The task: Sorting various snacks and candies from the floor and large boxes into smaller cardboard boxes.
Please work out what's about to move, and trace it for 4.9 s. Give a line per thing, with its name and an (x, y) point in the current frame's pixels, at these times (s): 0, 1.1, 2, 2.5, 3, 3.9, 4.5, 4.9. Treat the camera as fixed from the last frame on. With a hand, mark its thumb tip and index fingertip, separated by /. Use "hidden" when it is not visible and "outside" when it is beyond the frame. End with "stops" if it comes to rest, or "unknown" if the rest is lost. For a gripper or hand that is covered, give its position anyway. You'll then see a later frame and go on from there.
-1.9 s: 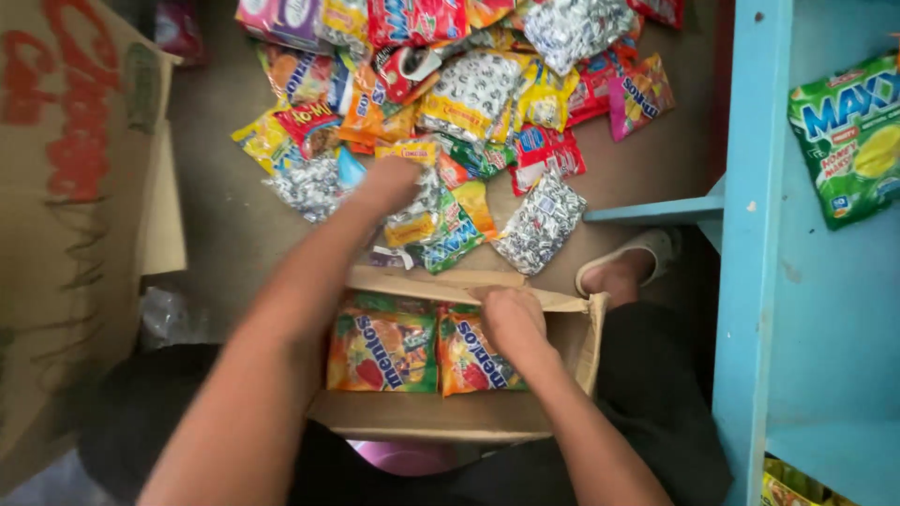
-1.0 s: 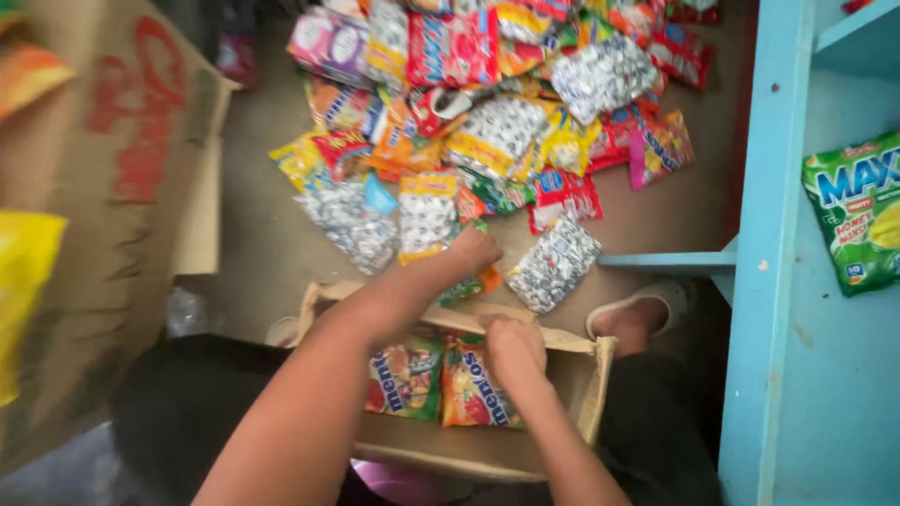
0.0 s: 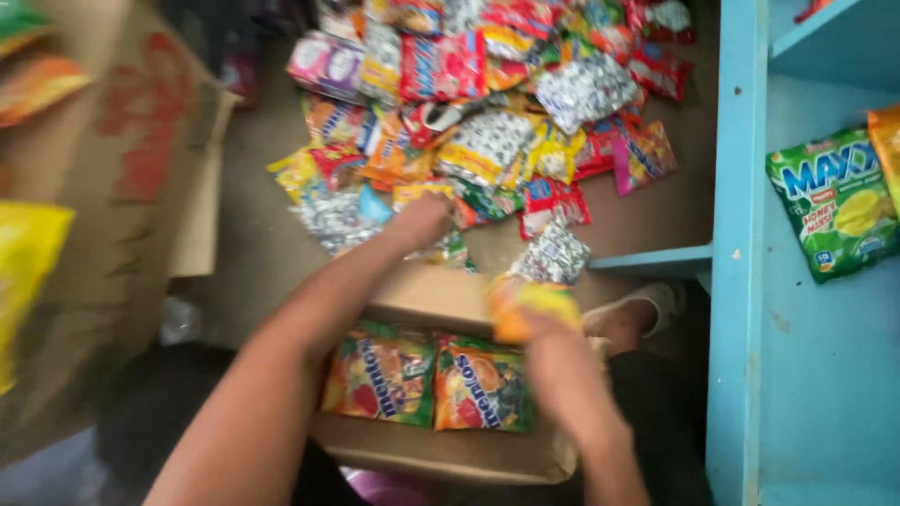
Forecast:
orange-green Mentos bag: (532, 308) (494, 310) (500, 341) (492, 347) (457, 318) (501, 294) (507, 281) (492, 282)
red snack bag: (460, 208) (452, 208) outside outside stops
yellow Maxx candy bag: (25, 281) (25, 281) (25, 281) (25, 281) (25, 281) outside outside outside
left hand: (449, 222)/(454, 214) (424, 184)/(419, 169) outside (198, 274)/(156, 181) (433, 332)/(451, 295) outside outside (20, 233)/outside
right hand: (541, 340)/(521, 307) (531, 328)/(509, 297) (542, 314)/(548, 290) (526, 319)/(535, 296) (544, 310)/(564, 265) (507, 309)/(518, 283) (511, 297)/(522, 278) (498, 298)/(510, 276)

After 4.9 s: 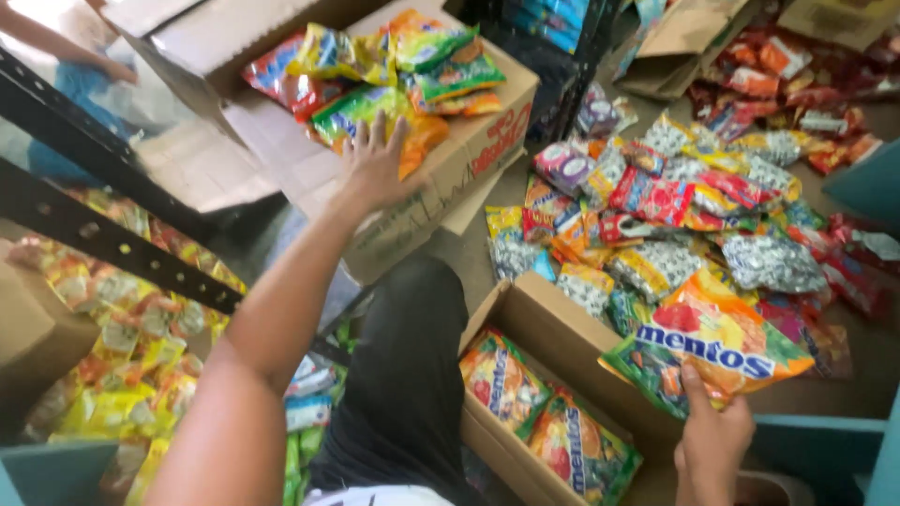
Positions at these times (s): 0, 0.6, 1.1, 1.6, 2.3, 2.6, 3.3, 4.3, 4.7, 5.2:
orange-green Mentos bag: (700, 347) (795, 376) (643, 367) (619, 353) (636, 383) (655, 382) (605, 472) (595, 483) (592, 477) (576, 494)
orange-green Mentos bag: (373, 121) (440, 183) (557, 399) (553, 392) (603, 397) (650, 338) hidden hidden hidden hidden
left hand: (427, 181)/(399, 111) (411, 162)/(415, 138) (604, 311)/(606, 288) (589, 322)/(596, 316) (602, 338)/(626, 343) (596, 304)/(624, 315) (584, 453)/(592, 426) (613, 442)/(609, 420) (617, 440)/(624, 435) (601, 442)/(597, 437)
right hand: (689, 371)/(705, 361) (750, 378)/(771, 364) (683, 379)/(685, 388) unknown

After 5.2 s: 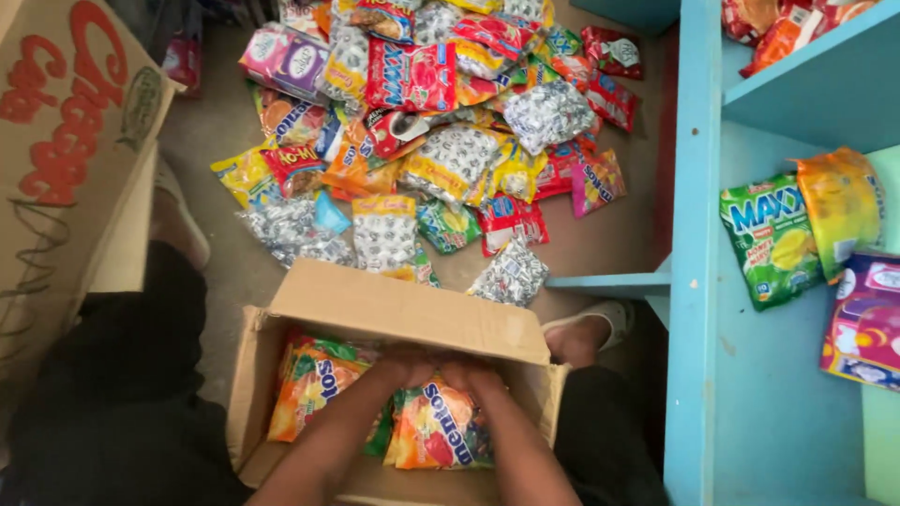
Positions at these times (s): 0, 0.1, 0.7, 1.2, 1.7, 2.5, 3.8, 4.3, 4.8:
orange-green Mentos bag: (439, 423) (440, 424) (444, 415) (460, 389) (463, 435) stops
orange-green Mentos bag: hidden hidden hidden hidden outside (189, 228) (465, 470) (477, 440) (491, 356)
orange-green Mentos bag: hidden hidden hidden hidden hidden outside (405, 472) (432, 433) (408, 332)
left hand: (443, 357)/(439, 347) (443, 356)/(439, 347) (451, 356)/(444, 332) (409, 344)/(404, 313) outside outside (440, 391)/(456, 410) (452, 391)/(486, 397) (453, 380)/(464, 344)
right hand: (437, 355)/(439, 335) (437, 355)/(441, 335) (437, 372)/(437, 351) (469, 364)/(461, 340) (470, 347)/(469, 305) (508, 353)/(491, 268) (431, 442)/(435, 407) (468, 344)/(477, 341) (548, 318)/(553, 290)

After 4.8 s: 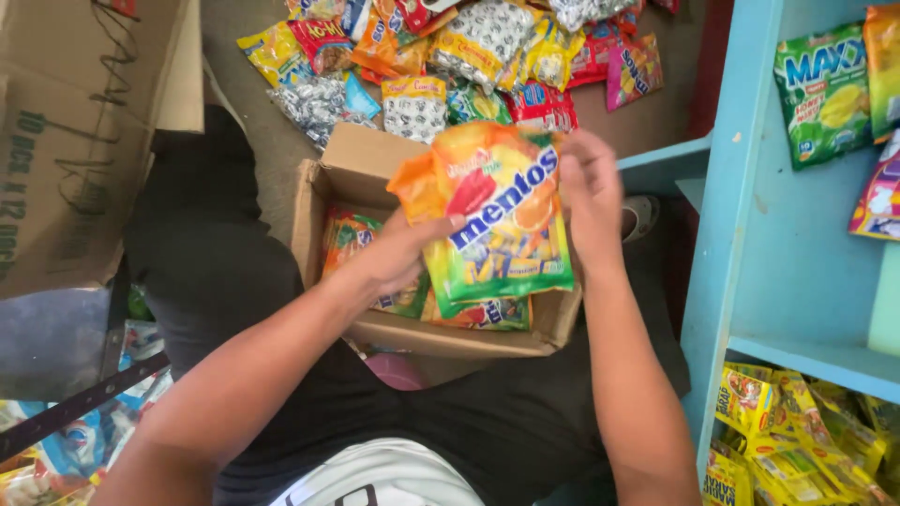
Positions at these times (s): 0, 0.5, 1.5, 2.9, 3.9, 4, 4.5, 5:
orange-green Mentos bag: (482, 312) (482, 312) (482, 312) (482, 312) (482, 312) (482, 312) (473, 289) (471, 298)
orange-green Mentos bag: (499, 214) (582, 138) (365, 172) (450, 227) (379, 276) (376, 277) (381, 289) (373, 296)
orange-green Mentos bag: (419, 190) (427, 175) (442, 198) (387, 213) hidden hidden hidden hidden
left hand: (461, 226)/(472, 200) (417, 188)/(430, 178) (410, 197)/(442, 192) (411, 197)/(410, 145) (392, 233)/(374, 235) (395, 228)/(378, 226) (423, 243)/(417, 222) (421, 259)/(414, 246)
right hand: (553, 169)/(560, 144) (558, 191)/(560, 172) (464, 267)/(461, 192) (482, 224)/(484, 183) (390, 272)/(390, 234) (391, 252)/(393, 239) (444, 252)/(450, 240) (433, 262)/(444, 237)

